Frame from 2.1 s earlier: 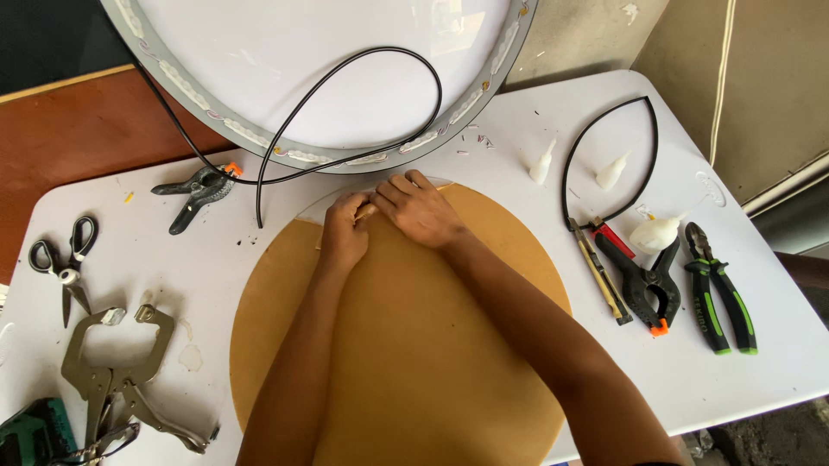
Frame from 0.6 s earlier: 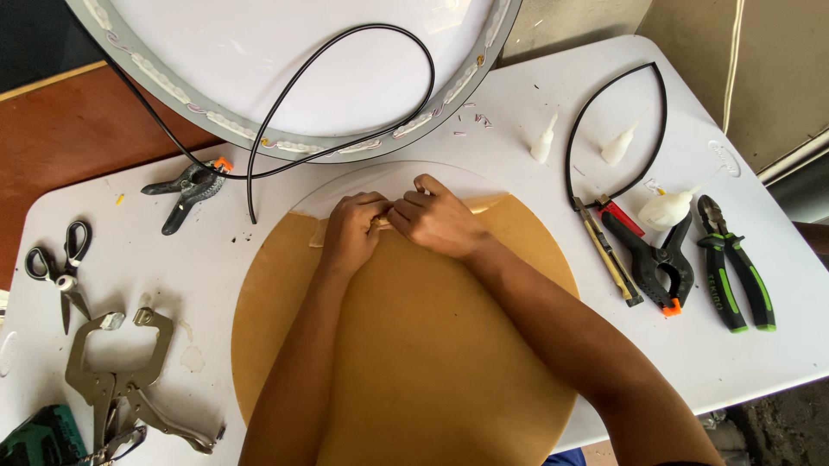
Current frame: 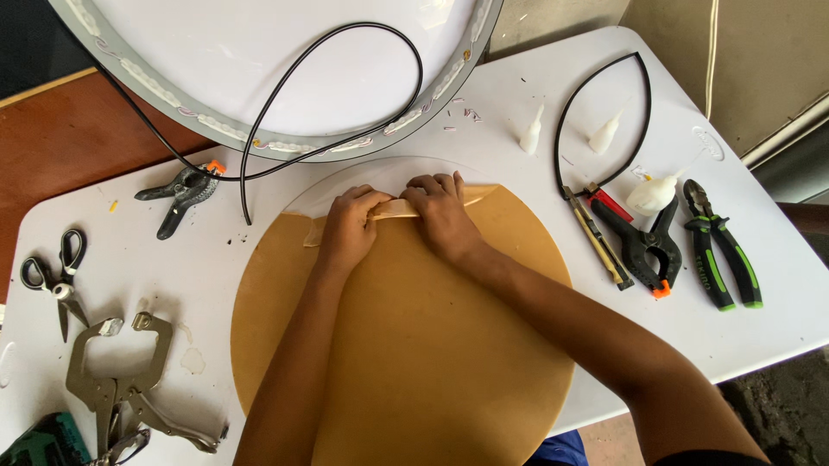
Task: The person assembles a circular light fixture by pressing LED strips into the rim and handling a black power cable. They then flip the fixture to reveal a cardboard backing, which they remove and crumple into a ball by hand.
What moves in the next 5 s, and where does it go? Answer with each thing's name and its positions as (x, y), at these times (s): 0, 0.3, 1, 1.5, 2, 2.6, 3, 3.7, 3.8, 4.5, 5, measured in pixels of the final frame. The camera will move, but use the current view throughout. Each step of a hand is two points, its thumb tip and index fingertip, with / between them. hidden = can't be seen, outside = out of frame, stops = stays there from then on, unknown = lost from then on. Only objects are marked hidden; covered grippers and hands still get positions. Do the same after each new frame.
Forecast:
clear round acrylic disc: (403, 317) (408, 315) (433, 305) (432, 308) (433, 306) (424, 309) (424, 310) (424, 312) (435, 310) stops
brown protective backing paper: (403, 325) (410, 323) (437, 311) (436, 314) (437, 314) (431, 316) (432, 317) (432, 319) (447, 316) stops
left hand: (370, 213)/(391, 205) (358, 224)/(373, 210) (390, 234)/(376, 197) (367, 226)/(379, 215) (367, 229)/(380, 215) (353, 257)/(352, 238) (412, 254)/(381, 201) (387, 225)/(378, 216) (386, 234)/(379, 225) (398, 237)/(382, 194) (393, 246)/(402, 222)
right hand: (416, 214)/(404, 201) (403, 213)/(388, 205) (379, 214)/(380, 207) (382, 214)/(369, 195) (427, 193)/(425, 186) (379, 215)/(386, 205) (372, 223)/(388, 211) (409, 215)/(400, 191) (406, 214)/(396, 197) (403, 221)/(400, 206) (426, 185)/(422, 177)

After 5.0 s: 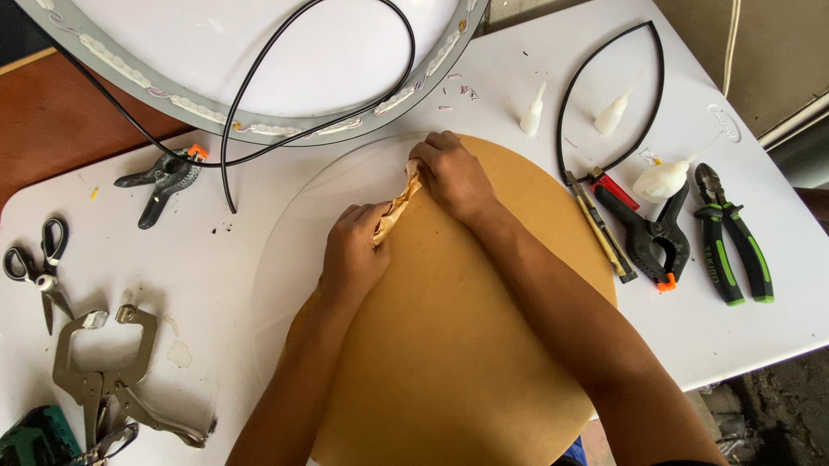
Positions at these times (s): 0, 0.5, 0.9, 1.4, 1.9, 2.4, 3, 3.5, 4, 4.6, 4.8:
clear round acrylic disc: (433, 299) (431, 304) (422, 315) (409, 322) (409, 316) (407, 316) (404, 315) (403, 318) (401, 311) stops
brown protective backing paper: (443, 306) (441, 310) (437, 321) (425, 327) (429, 319) stops
left hand: (384, 235)/(394, 211) (396, 231)/(393, 213) (371, 255)/(373, 241) (372, 244)/(351, 205) (379, 213)/(387, 180) (368, 197)/(386, 186) (321, 203)/(333, 203) (339, 202)/(340, 196) (367, 208)/(340, 190) (392, 220)/(390, 209) (390, 220)/(389, 212)
right hand: (420, 170)/(416, 162) (414, 176)/(428, 183) (379, 198)/(391, 197) (349, 210)/(361, 206) (365, 203)/(370, 211) (399, 176)/(403, 142) (339, 207)/(354, 189) (395, 177)/(393, 172) (398, 177)/(404, 177) (395, 202)/(406, 197) (438, 157)/(424, 145)

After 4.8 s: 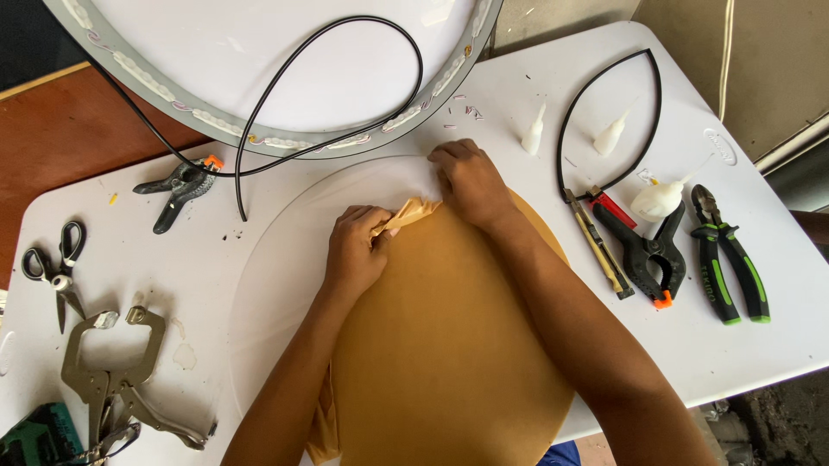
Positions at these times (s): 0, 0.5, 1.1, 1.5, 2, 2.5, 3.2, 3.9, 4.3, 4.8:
clear round acrylic disc: (404, 320) (402, 318) (402, 320) (405, 316) (405, 320) (405, 324) (400, 323) (410, 327) (413, 332) (411, 336)
brown protective backing paper: (427, 326) (426, 324) (428, 328) (432, 325) (430, 327) (433, 324) (434, 322) (440, 321) (446, 321) (446, 326)
left hand: (394, 231)/(394, 224) (394, 231)/(394, 225) (395, 230)/(393, 223) (393, 232)/(394, 221) (383, 230)/(382, 226) (382, 249)/(341, 200) (388, 213)/(387, 211) (373, 212)/(377, 206) (390, 223)/(354, 181) (385, 198)/(392, 200)
right hand: (442, 173)/(429, 160) (448, 173)/(449, 172) (442, 188)/(451, 200) (437, 194)/(448, 209) (424, 187)/(435, 200) (385, 200)/(382, 195) (389, 223)/(388, 203) (404, 186)/(401, 185) (378, 193)/(393, 190) (392, 193)/(399, 196)

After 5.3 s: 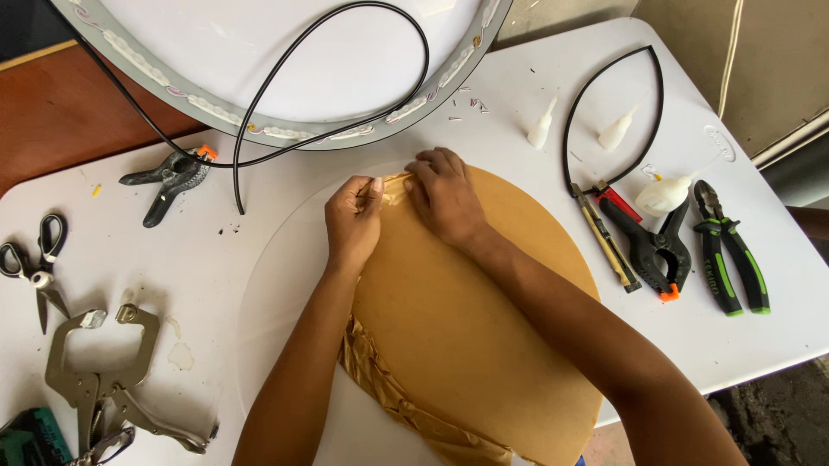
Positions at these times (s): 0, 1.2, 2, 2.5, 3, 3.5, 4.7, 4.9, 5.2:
brown protective backing paper: (455, 316) (453, 295) (455, 295) (459, 297) (456, 295) (455, 297) (448, 296) (441, 288) (434, 281)
left hand: (378, 183)/(383, 192) (370, 205)/(340, 189) (342, 227)/(351, 227) (417, 234)/(415, 246) (383, 202)/(375, 216) (395, 214)/(367, 173) (387, 215)/(389, 206) (365, 226)/(368, 219) (345, 249)/(340, 242)
right hand: (410, 184)/(408, 163) (376, 173)/(394, 189) (363, 176)/(386, 196) (369, 171)/(394, 195) (380, 179)/(384, 172) (400, 176)/(417, 179) (409, 203)/(415, 192) (384, 209)/(390, 198) (350, 223)/(350, 210)

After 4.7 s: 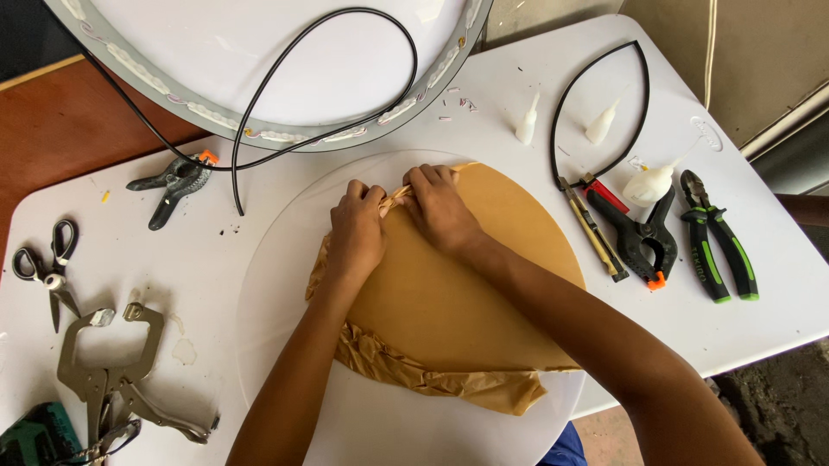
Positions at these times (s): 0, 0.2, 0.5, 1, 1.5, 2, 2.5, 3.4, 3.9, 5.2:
brown protective backing paper: (440, 289) (433, 281) (426, 275) (427, 278) (427, 277) (424, 276) (424, 280) (419, 268) (411, 269) (411, 272)
left hand: (380, 212)/(381, 203) (358, 223)/(361, 216) (339, 245)/(334, 239) (365, 209)/(345, 195) (366, 220)/(348, 204) (366, 214)/(368, 209) (367, 210)/(367, 225) (339, 200)/(352, 210) (370, 192)/(373, 157) (381, 186)/(369, 188)
right hand: (400, 199)/(406, 189) (376, 206)/(381, 195) (343, 219)/(343, 207) (364, 202)/(360, 187) (364, 197)/(368, 194) (369, 215)/(378, 176) (375, 196)/(399, 197) (356, 193)/(377, 174) (372, 193)/(381, 195) (397, 192)/(419, 192)

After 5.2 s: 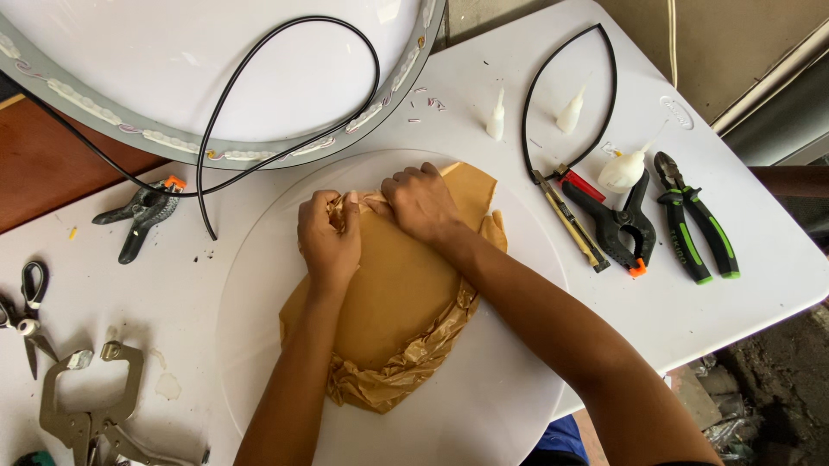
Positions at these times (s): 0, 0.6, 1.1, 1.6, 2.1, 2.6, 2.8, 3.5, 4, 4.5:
clear round acrylic disc: (395, 312) (393, 312) (388, 318) (402, 314) (402, 314) (398, 313) (399, 313) (399, 312) (403, 299) (406, 295)
brown protective backing paper: (392, 281) (391, 285) (382, 290) (389, 294) (388, 292) (386, 298) (386, 298) (384, 298) (386, 278) (387, 279)
left hand: (352, 198)/(340, 201) (375, 196)/(369, 215) (381, 206)/(364, 225) (374, 224)/(348, 230) (372, 216)/(341, 228) (356, 222)/(342, 199) (367, 248)/(343, 202) (390, 243)/(354, 233) (379, 230)/(336, 222) (359, 225)/(331, 209)
right hand: (371, 201)/(394, 198) (390, 220)/(391, 199) (397, 214)/(393, 202) (368, 219)/(359, 212) (372, 219)/(369, 197) (383, 207)/(395, 204) (388, 201)/(399, 209) (379, 220)/(384, 200) (350, 201)/(350, 191) (341, 216)/(358, 213)

